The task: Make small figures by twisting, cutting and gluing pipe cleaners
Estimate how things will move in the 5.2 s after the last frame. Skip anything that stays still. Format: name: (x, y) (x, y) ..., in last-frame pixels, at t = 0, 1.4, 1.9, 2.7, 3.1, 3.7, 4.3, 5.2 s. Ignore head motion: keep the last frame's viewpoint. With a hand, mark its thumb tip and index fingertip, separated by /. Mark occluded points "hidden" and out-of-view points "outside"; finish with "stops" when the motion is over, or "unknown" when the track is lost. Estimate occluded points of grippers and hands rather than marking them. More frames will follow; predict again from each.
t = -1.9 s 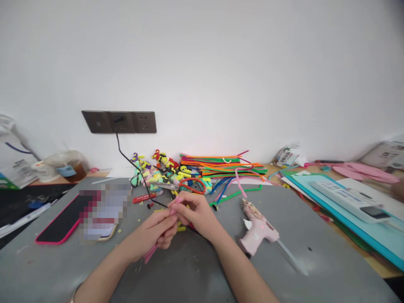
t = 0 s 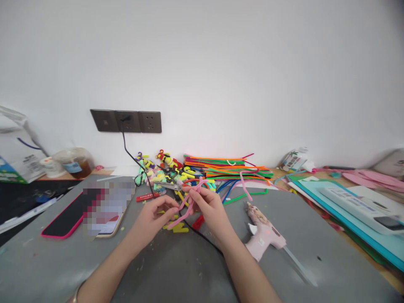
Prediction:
pink pipe cleaner: (189, 194) (176, 186) (181, 204) (180, 210) (184, 210) stops
pink pipe cleaner: (181, 219) (192, 210) (187, 223) (188, 225) stops
left hand: (180, 207)/(178, 211) (169, 199)/(168, 199) (176, 206)/(175, 207) (176, 209)/(169, 210) (183, 219)/(171, 208) (183, 214)/(174, 213) (172, 206)/(171, 210) (182, 219)/(168, 216)
right hand: (189, 189)/(186, 201) (190, 192)/(189, 185) (180, 203)/(181, 208) (180, 204)/(182, 204) (179, 204)/(182, 206) (182, 202)/(182, 204) (182, 200)/(182, 209) (179, 210)/(177, 210)

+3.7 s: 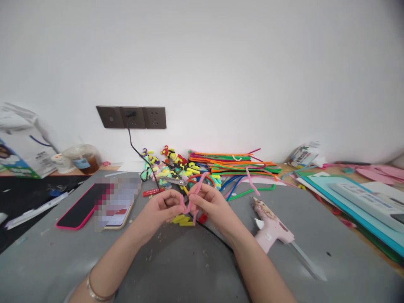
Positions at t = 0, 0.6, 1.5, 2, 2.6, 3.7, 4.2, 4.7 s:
pink pipe cleaner: (189, 205) (188, 201) (190, 203) (190, 201) (187, 196) (189, 198) (189, 197) (189, 200)
left hand: (190, 207)/(181, 207) (179, 200)/(178, 204) (189, 212)/(175, 209) (188, 206)/(175, 205) (187, 202)/(182, 200) (179, 202)/(182, 205) (177, 199)/(179, 203) (179, 199)/(179, 202)
right hand: (189, 196)/(189, 198) (189, 194)/(188, 203) (186, 203)/(184, 204) (184, 205)/(186, 205) (186, 194)/(189, 201) (188, 195)/(192, 199) (188, 198)/(191, 197) (188, 202)/(192, 202)

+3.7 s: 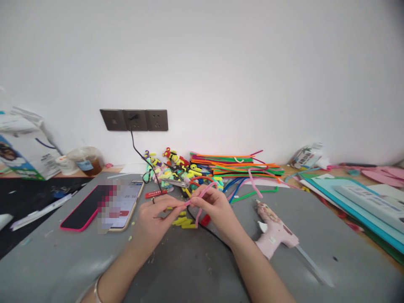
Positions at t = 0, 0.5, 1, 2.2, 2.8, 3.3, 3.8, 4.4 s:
pink pipe cleaner: (191, 200) (191, 199) (191, 203) (182, 199) (186, 211) (189, 212) (189, 206) (189, 201)
left hand: (181, 204)/(184, 207) (179, 201)/(181, 206) (181, 201)/(181, 205) (181, 195)/(177, 200) (194, 218)/(172, 210) (195, 220)/(181, 214) (189, 211)/(190, 220) (188, 207)/(186, 216)
right hand: (190, 198)/(194, 202) (190, 200)/(193, 199) (190, 204)/(195, 205) (188, 196)/(193, 202) (188, 205)/(192, 207) (187, 207)/(191, 205) (189, 201)/(197, 199) (190, 195)/(194, 196)

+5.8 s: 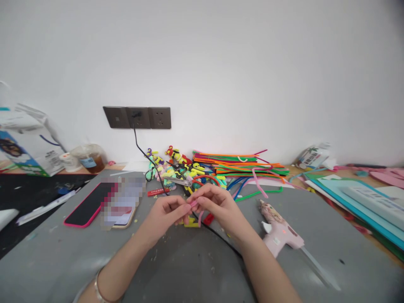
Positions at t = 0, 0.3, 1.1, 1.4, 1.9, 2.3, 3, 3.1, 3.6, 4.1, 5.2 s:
pink pipe cleaner: (200, 216) (200, 220) (200, 219) (200, 218) (200, 216) (200, 217) (200, 218) (200, 218) (200, 218) (203, 207) (200, 219)
left hand: (194, 204)/(187, 217) (194, 209)/(192, 226) (192, 200)/(187, 216) (189, 199)/(185, 214) (193, 205)/(194, 208) (188, 205)/(192, 201) (185, 199)/(190, 203) (186, 199)/(189, 206) (188, 201)/(188, 209) (182, 203)/(181, 210) (187, 208)/(190, 209)
right hand: (196, 198)/(193, 199) (195, 206)/(196, 204) (191, 206)/(194, 208) (191, 202)/(194, 205) (194, 198)/(196, 203) (192, 197)/(200, 207) (190, 197)/(192, 198) (190, 199)/(192, 200) (189, 199)/(193, 206) (189, 199)/(194, 211) (190, 205)/(195, 206)

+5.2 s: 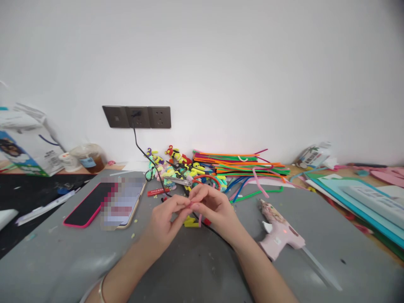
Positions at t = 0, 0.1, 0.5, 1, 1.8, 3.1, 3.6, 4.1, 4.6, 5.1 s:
pink pipe cleaner: (190, 204) (190, 204) (190, 204) (190, 203) (187, 196) (185, 200) (186, 202) (186, 205) (185, 207) (186, 215)
left hand: (187, 208)/(190, 209) (188, 208)/(190, 208) (190, 206)/(183, 200) (190, 207)/(186, 202) (183, 196)/(185, 196) (189, 201)/(189, 202) (185, 197)/(186, 201) (186, 197)/(185, 202) (185, 198)/(185, 204) (188, 204)/(186, 212)
right hand: (190, 205)/(195, 206) (191, 205)/(195, 206) (188, 200)/(191, 204) (192, 198)/(193, 205) (203, 203)/(199, 207) (195, 202)/(195, 207) (194, 202)/(193, 207) (191, 207)/(194, 213) (192, 210)/(195, 215) (192, 219)/(196, 227)

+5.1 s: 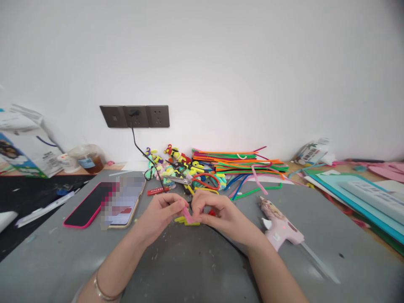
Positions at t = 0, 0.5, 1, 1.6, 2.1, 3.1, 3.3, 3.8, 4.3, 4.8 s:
pink pipe cleaner: (186, 213) (182, 194) (189, 201) (190, 204) (190, 204) (189, 200) (187, 200) stops
pink pipe cleaner: hidden (185, 175) (193, 175) (189, 180) (180, 187) (172, 188) (171, 198) (171, 201) (169, 198) (175, 190)
left hand: (188, 203)/(186, 210) (180, 190)/(180, 193) (188, 199)/(187, 202) (189, 200)/(188, 204) (190, 200)/(188, 203) (185, 198)/(185, 200) (183, 198)/(186, 200) (186, 202)/(187, 197) (185, 197)/(184, 197) (185, 198)/(186, 199)
right hand: (191, 217)/(196, 226) (209, 183)/(207, 180) (195, 195)/(197, 198) (193, 198)/(195, 204) (192, 200)/(194, 204) (188, 202)/(192, 202) (189, 201)/(192, 202) (189, 202)/(191, 203) (188, 199)/(192, 202) (187, 202)/(191, 207)

